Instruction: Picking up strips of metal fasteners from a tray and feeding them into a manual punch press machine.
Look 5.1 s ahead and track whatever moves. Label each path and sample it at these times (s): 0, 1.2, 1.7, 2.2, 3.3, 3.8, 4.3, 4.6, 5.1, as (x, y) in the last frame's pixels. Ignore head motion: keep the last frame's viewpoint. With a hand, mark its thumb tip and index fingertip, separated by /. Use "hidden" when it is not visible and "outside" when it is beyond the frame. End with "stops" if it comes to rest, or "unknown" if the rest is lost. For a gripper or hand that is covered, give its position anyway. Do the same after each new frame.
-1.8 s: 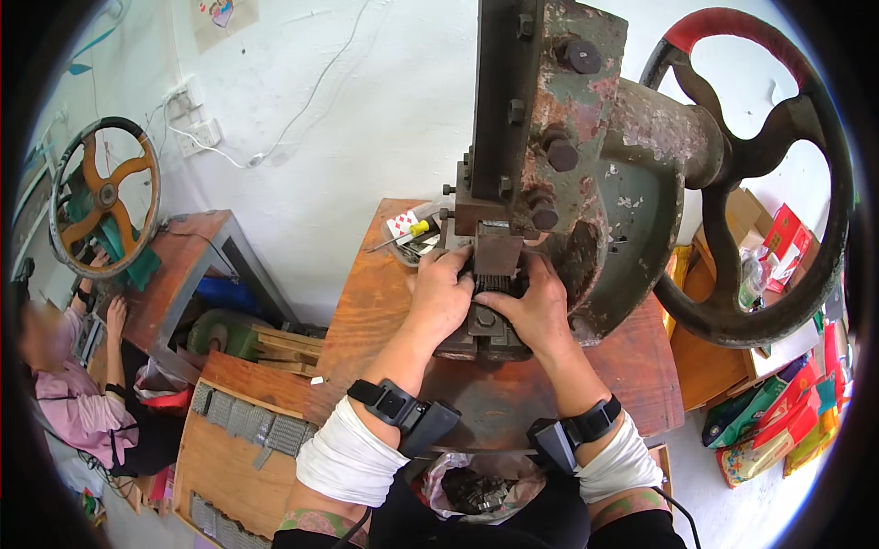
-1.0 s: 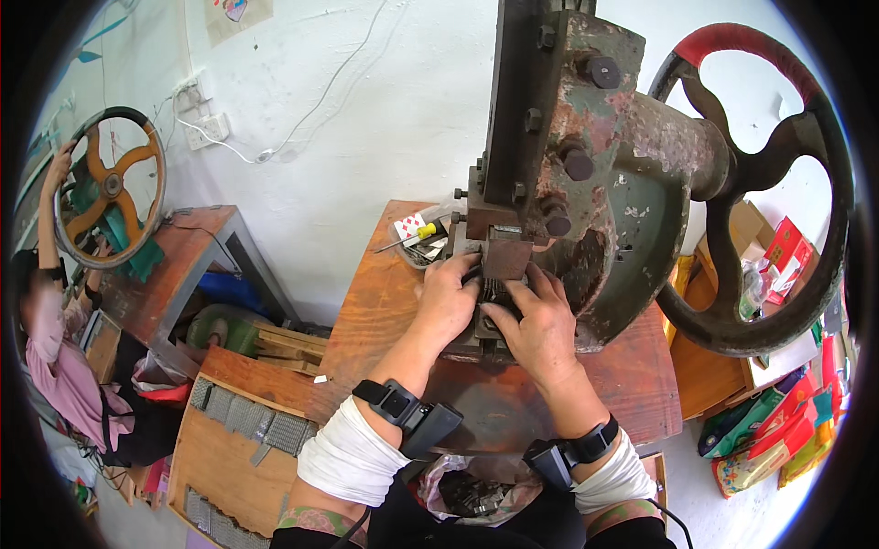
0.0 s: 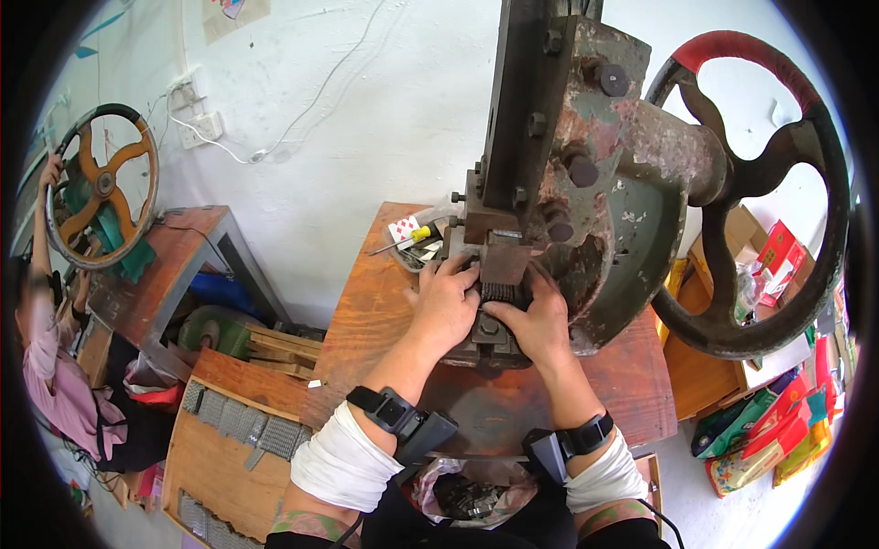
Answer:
dark press handwheel with red grip: (742, 194) (742, 194) (742, 194) hidden (730, 201) (728, 197) (724, 192) stops
bundle of metal fastener strips: (500, 292) (488, 295) (497, 291) (503, 296) (484, 311) (491, 294) (386, 380) (435, 405) (412, 404)
left hand: (470, 292)/(477, 268) (472, 289)/(477, 262) (471, 289)/(475, 264) (463, 297)/(468, 268) (461, 299)/(474, 274) (485, 291)/(459, 272) (395, 391)/(388, 372) (427, 427)/(415, 383) (423, 400)/(415, 396)
right hand: (488, 307)/(518, 261) (487, 315)/(499, 286) (487, 307)/(520, 279) unknown

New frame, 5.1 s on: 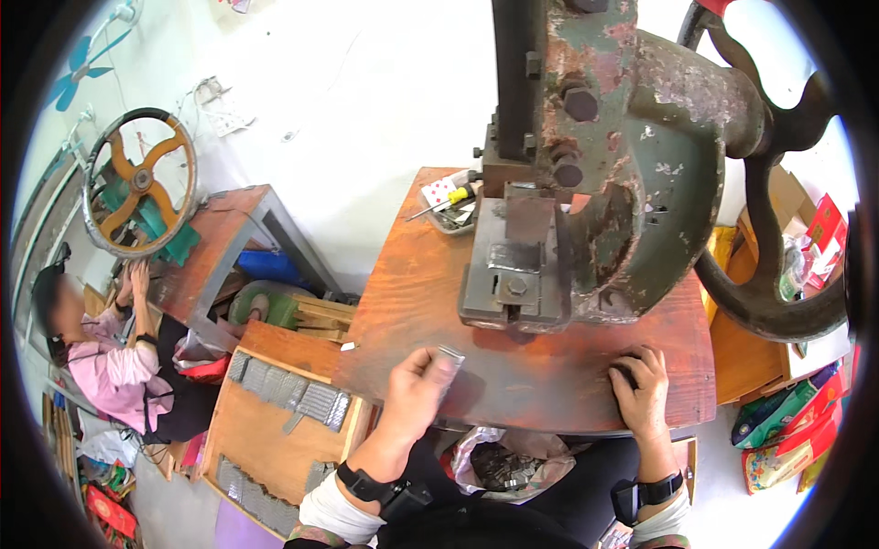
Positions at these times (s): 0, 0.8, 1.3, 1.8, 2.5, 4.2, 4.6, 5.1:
bundle of metal fastener strips: (444, 365) (479, 373) (478, 375) (477, 361) hidden hidden hidden hidden
bundle of metal fastener strips: hidden hidden hidden hidden (336, 404) (336, 410) (338, 407) (312, 403)
left hand: (454, 361)/(448, 357) (481, 403)/(456, 343) (480, 406)/(447, 337) (489, 370)/(472, 352) (380, 438)/(365, 422) (347, 422)/(332, 416) (347, 422)/(335, 417) (330, 409)/(325, 404)

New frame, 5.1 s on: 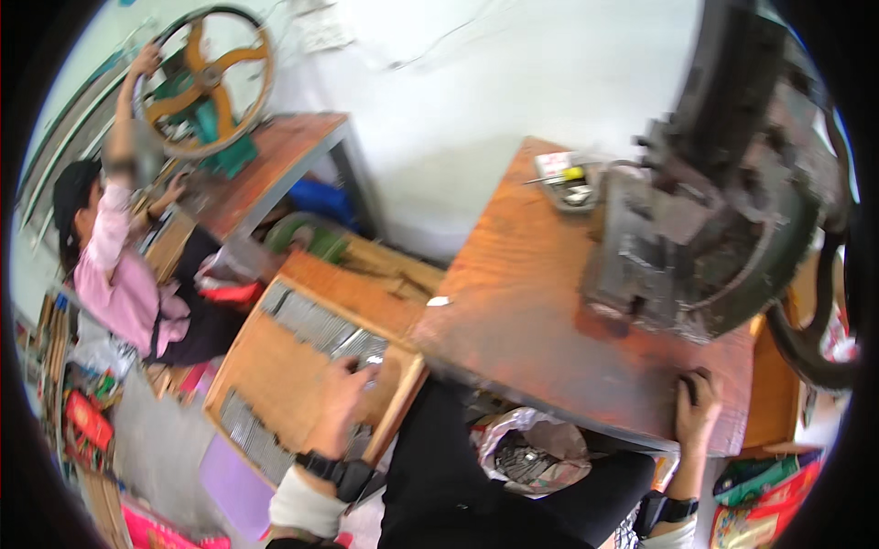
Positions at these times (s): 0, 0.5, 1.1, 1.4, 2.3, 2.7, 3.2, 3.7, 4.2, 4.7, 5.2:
bundle of metal fastener strips: (365, 357) (632, 233) (630, 249) (646, 250) (641, 250) (645, 249) (640, 250) (647, 253) (647, 253) (642, 253) (629, 245)
left hand: (380, 367)/(372, 360) (624, 251)/(599, 237) (607, 232)/(620, 213) (618, 237)/(634, 213) (615, 240)/(633, 227) (616, 239)/(635, 224) (617, 240)/(624, 224) (624, 255)/(626, 239) (618, 247)/(624, 236) (611, 245)/(624, 222) (598, 237)/(611, 217)
right hand: (685, 386)/(688, 378) (672, 386)/(677, 379) (662, 334)/(674, 324) (637, 265)/(669, 252) (630, 264)/(657, 241) (627, 256)/(663, 238) (651, 271)/(660, 251) (661, 271)/(668, 256) (650, 271)/(663, 249) (641, 269)/(657, 249) (612, 262)/(645, 225)

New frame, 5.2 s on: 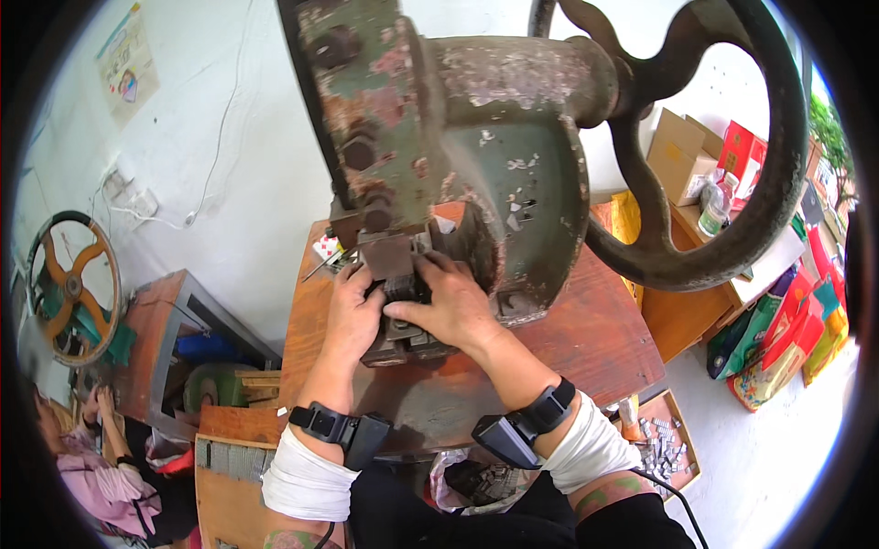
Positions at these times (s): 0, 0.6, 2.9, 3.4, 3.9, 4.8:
bundle of metal fastener strips: (398, 288) (395, 287) (414, 291) (381, 270) (326, 369) (418, 404)
left hand: (382, 292)/(386, 266) (379, 291)/(385, 266) (403, 309)/(411, 281) (413, 285)/(393, 276) (344, 382)/(330, 369) (426, 417)/(394, 386)
right hand: (391, 312)/(417, 256) (383, 307)/(421, 247) (765, 181)/(767, 163) unknown

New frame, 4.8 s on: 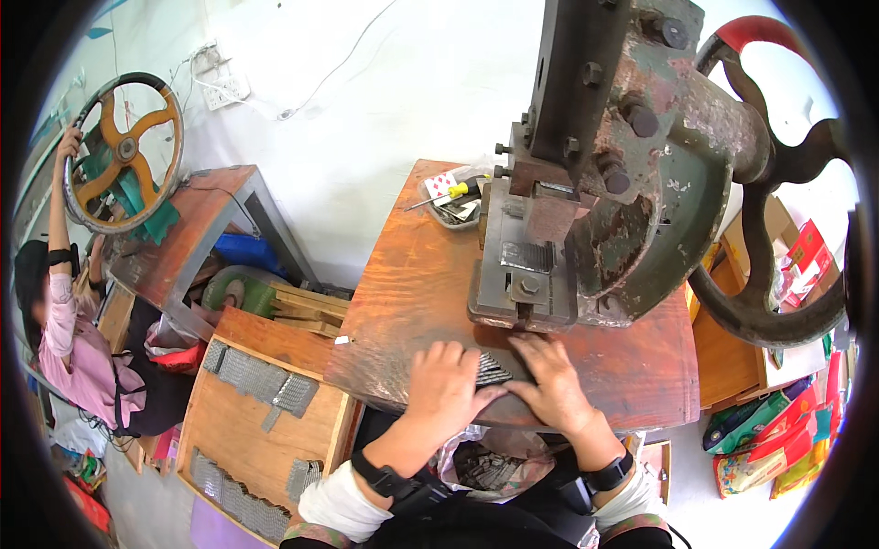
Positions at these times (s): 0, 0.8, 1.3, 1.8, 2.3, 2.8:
bundle of metal fastener strips: (295, 394) (295, 394) (295, 388) (296, 365) (408, 316) (555, 245)
left hand: (489, 385)/(471, 344) (400, 422)/(392, 413) (316, 402)/(297, 391) (315, 367)/(309, 361) (522, 247)/(491, 239) (533, 248)/(521, 231)
right hand: (509, 386)/(517, 341) (549, 387)/(551, 367) (550, 382)/(552, 364) (536, 386)/(540, 367) (528, 390)/(533, 369) (529, 389)/(535, 367)

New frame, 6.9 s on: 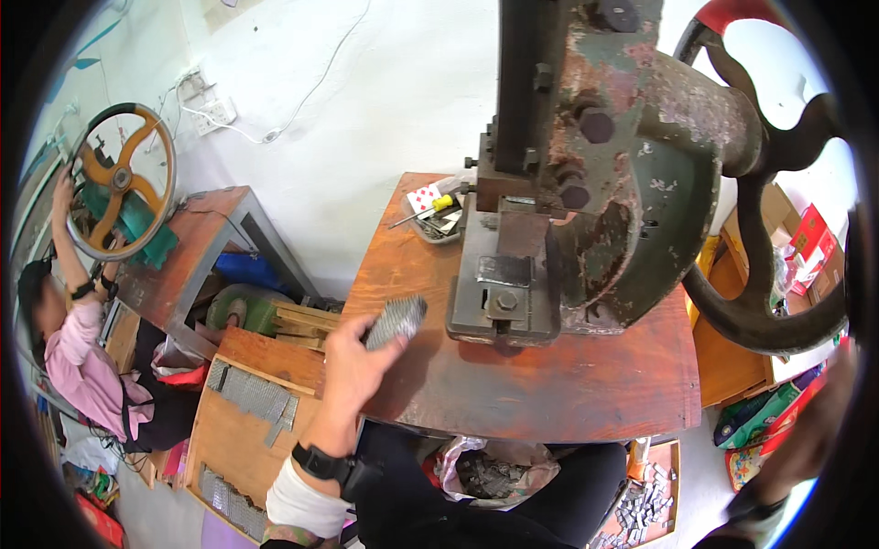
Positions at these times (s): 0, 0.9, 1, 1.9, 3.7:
bundle of metal fastener strips: (396, 321) (488, 379) (491, 380) (455, 392) hidden
left hand: (413, 341)/(394, 319) (480, 402)/(468, 356) (483, 401)/(470, 361) (460, 391)/(459, 387) (287, 405)/(276, 398)
right hand: (768, 431)/(763, 407) (494, 410)/(510, 353) (501, 409)/(517, 354) (537, 394)/(542, 374) (558, 389)/(558, 376)

